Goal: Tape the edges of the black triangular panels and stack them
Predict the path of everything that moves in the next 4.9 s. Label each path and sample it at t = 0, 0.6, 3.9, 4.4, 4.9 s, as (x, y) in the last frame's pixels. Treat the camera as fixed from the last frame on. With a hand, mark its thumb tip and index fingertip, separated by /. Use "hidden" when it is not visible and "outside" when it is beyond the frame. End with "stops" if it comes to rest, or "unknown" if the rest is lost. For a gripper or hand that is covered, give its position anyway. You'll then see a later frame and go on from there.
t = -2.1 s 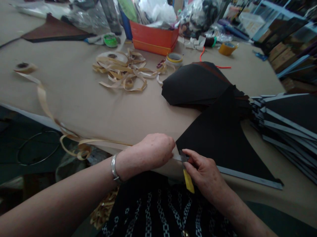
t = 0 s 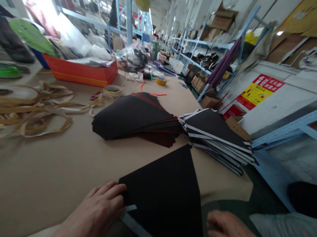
black triangular panel: (166, 192) (168, 199) stops
yellow-handled blade: (181, 172) (165, 178) hidden hidden (123, 181)
long strip of double-sided tape: (128, 209) (67, 236) outside outside outside
left hand: (122, 208)/(123, 213) (142, 194)/(135, 208) unknown

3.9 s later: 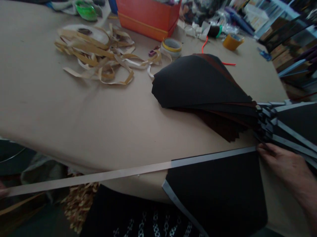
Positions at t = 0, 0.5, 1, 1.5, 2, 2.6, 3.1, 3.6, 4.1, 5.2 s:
black triangular panel: (220, 192) (220, 192) (220, 192) (220, 192) (220, 192) (220, 192) (208, 193) outside outside outside
black triangular panel: (196, 82) (196, 82) (196, 82) (196, 82) (196, 82) (196, 82) (196, 82) (196, 82) (196, 82) (202, 98)
yellow-handled blade: hidden hidden (179, 157) (182, 189) (174, 191) (281, 210) (285, 236) hidden hidden hidden
long strip of double-sided tape: (114, 174) (99, 177) (114, 176) (72, 187) (59, 186) (156, 147) (153, 141) stops
right hand: (258, 151)/(258, 148) (178, 164)/(178, 169) (177, 162)/(180, 164) (176, 180)/(169, 165) (171, 178)/(167, 160) (275, 200)/(263, 197) (270, 228)/(260, 221) outside unknown

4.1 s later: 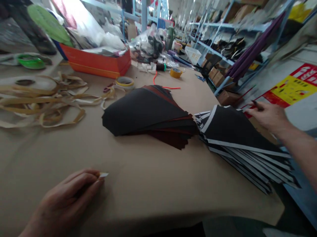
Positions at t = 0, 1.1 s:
black triangular panel: (141, 110) (138, 127)
long strip of double-sided tape: (103, 174) (95, 177)
left hand: (101, 183)/(100, 185) (94, 184)/(89, 193)

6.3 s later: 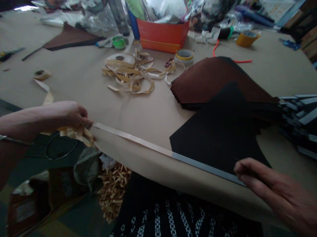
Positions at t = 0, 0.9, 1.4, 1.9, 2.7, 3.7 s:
black triangular panel: (220, 135) (220, 135) (220, 135) (220, 135) (220, 135) (257, 207)
yellow-handled blade: hidden (194, 146) (182, 170) (180, 170) (219, 173) hidden
long strip of double-sided tape: (139, 140) (142, 142) (111, 143) (104, 142) (105, 163) (154, 171)
left hand: (92, 122)/(82, 125) (128, 128)/(126, 127) (163, 145)/(162, 148) (163, 147)/(159, 150) (170, 157)/(164, 164) (200, 187)/(194, 190)
right hand: (243, 179)/(237, 174) (187, 141)/(183, 147) (178, 163)/(175, 147) (177, 162)/(171, 147) (215, 164)/(207, 156) unknown

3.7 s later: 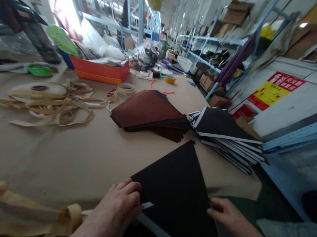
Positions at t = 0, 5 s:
black triangular panel: (174, 192) (164, 191)
left hand: (141, 202)/(138, 209) (47, 226)/(52, 215)

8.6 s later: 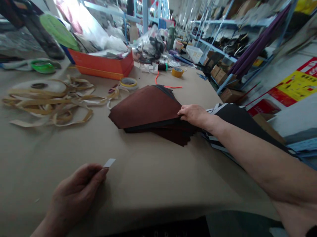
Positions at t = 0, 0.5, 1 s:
brown and black triangular panel: (146, 107) (167, 73) (203, 139)
yellow-handled blade: hidden (225, 38) (268, 15)
long strip of double-sided tape: (109, 163) (110, 164) (93, 169)
left hand: (107, 172)/(103, 172) (107, 172)/(105, 175) (92, 177)/(91, 183)
right hand: (182, 117)/(178, 117) (213, 54)/(209, 54) (215, 73)/(208, 71)

